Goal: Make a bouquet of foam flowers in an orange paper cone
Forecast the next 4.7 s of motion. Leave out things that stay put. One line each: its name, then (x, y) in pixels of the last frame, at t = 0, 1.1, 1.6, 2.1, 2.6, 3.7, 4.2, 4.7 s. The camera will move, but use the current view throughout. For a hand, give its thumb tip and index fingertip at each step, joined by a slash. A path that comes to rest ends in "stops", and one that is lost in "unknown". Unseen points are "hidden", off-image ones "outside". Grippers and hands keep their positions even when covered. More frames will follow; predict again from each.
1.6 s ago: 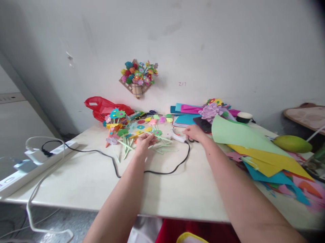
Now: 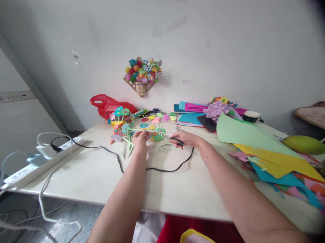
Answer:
black-handled scissors: (175, 140) (171, 140) (171, 140) (169, 141) (168, 141) (172, 143) (172, 141) (171, 140)
light green paper stem: (147, 131) (151, 132) (151, 132) (151, 132) (151, 132) (133, 128) (128, 132) (124, 136)
left hand: (146, 128)/(142, 132) (153, 130)/(149, 133) (152, 129)/(148, 133) (150, 129)/(146, 134) (151, 131)/(149, 134) (140, 132)/(136, 133) unknown
right hand: (167, 143)/(172, 144) (162, 143)/(168, 144) (161, 142)/(167, 144) (160, 144)/(168, 145) (159, 140)/(164, 144) (166, 139)/(166, 147) (167, 136)/(166, 143) (167, 134)/(171, 149)

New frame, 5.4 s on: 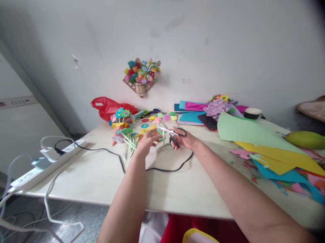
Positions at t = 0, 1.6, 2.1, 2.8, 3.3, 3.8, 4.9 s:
black-handled scissors: (172, 134) (197, 134) stops
light green paper stem: hidden hidden hidden (164, 127) (148, 130) (138, 131) (158, 156)
left hand: (163, 135)/(160, 130) (153, 136)/(154, 139) (154, 136)/(155, 139) (156, 132)/(156, 135) (149, 128)/(149, 131) (136, 126)/(137, 128) (165, 136)/(163, 140)
right hand: (173, 128)/(172, 142) (167, 138)/(167, 137) (166, 137)/(167, 136) (168, 130)/(167, 132) (160, 135)/(159, 138) (160, 139)/(159, 143) (160, 129)/(164, 132)

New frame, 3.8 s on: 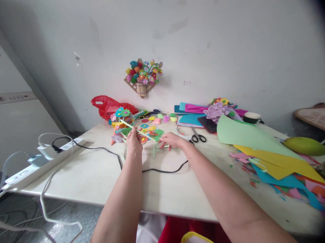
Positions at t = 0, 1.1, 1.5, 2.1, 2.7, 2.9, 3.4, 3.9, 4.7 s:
white hot glue gun: (183, 136) (183, 136) (183, 136) (183, 136) (183, 136) (183, 136) (175, 136) (177, 133) (174, 128)
light green paper stem: (138, 131) (158, 157) (157, 159) (152, 156) (152, 157) (152, 155) (151, 154) stops
left hand: (136, 126)/(137, 128) (165, 137)/(163, 141) (165, 136)/(164, 139) (160, 134)/(161, 134) (162, 135)/(161, 136) (161, 134)/(160, 136) (157, 132)/(156, 133) (157, 132)/(156, 133) (155, 130)/(153, 131)
right hand: (159, 140)/(159, 144) (160, 130)/(164, 133) (162, 130)/(166, 134) (163, 133)/(159, 132) (163, 133)/(160, 136) (162, 132)/(159, 134) (178, 133)/(179, 131) (181, 137)/(181, 133) (177, 130)/(176, 127)

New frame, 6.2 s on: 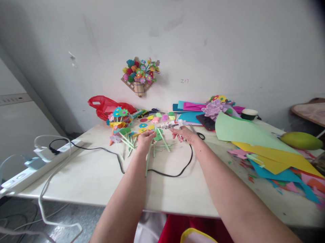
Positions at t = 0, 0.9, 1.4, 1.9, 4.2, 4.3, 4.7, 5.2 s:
white hot glue gun: (172, 126) (171, 126) (171, 126) (171, 125) (179, 135) stops
light green paper stem: (148, 154) (148, 154) (149, 154) (146, 152) (143, 150) (143, 150) (143, 151) (141, 148)
left hand: (158, 133)/(155, 134) (158, 133)/(156, 133) (158, 133)/(157, 134) (152, 129)/(150, 130) (140, 129)/(138, 131) (140, 130)/(138, 131) (138, 129)/(137, 131) (132, 129)/(131, 131)

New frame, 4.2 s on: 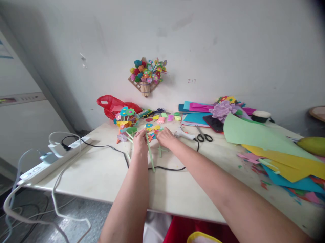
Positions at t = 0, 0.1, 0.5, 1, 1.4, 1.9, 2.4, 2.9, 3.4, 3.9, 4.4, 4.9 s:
light green paper stem: (150, 150) (150, 150) (150, 150) (148, 148) (148, 148) (149, 149) (149, 149) (156, 155) stops
blue foam flower with yellow center: (154, 132) (154, 132) (154, 132) (154, 132) (154, 132) (149, 133) (149, 127) (165, 120) (165, 127) stops
left hand: (147, 129)/(145, 130) (147, 129)/(145, 130) (145, 129)/(144, 130) (139, 128)/(138, 130) (139, 128)/(139, 130) (141, 129)/(140, 131) (143, 128)/(142, 131) (159, 129)/(157, 131) (162, 131)/(160, 132) stops

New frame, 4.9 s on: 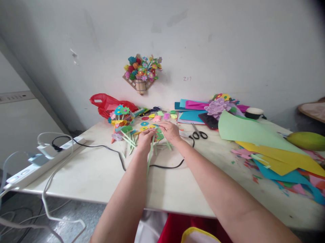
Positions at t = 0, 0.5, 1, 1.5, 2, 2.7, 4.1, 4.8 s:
right hand: (161, 127)/(155, 124) (160, 128)/(155, 127) (159, 129)/(154, 127) (159, 129)/(154, 127) (158, 130)/(154, 127) (160, 129)/(156, 129) (159, 130)/(164, 132) (164, 126)/(162, 120)

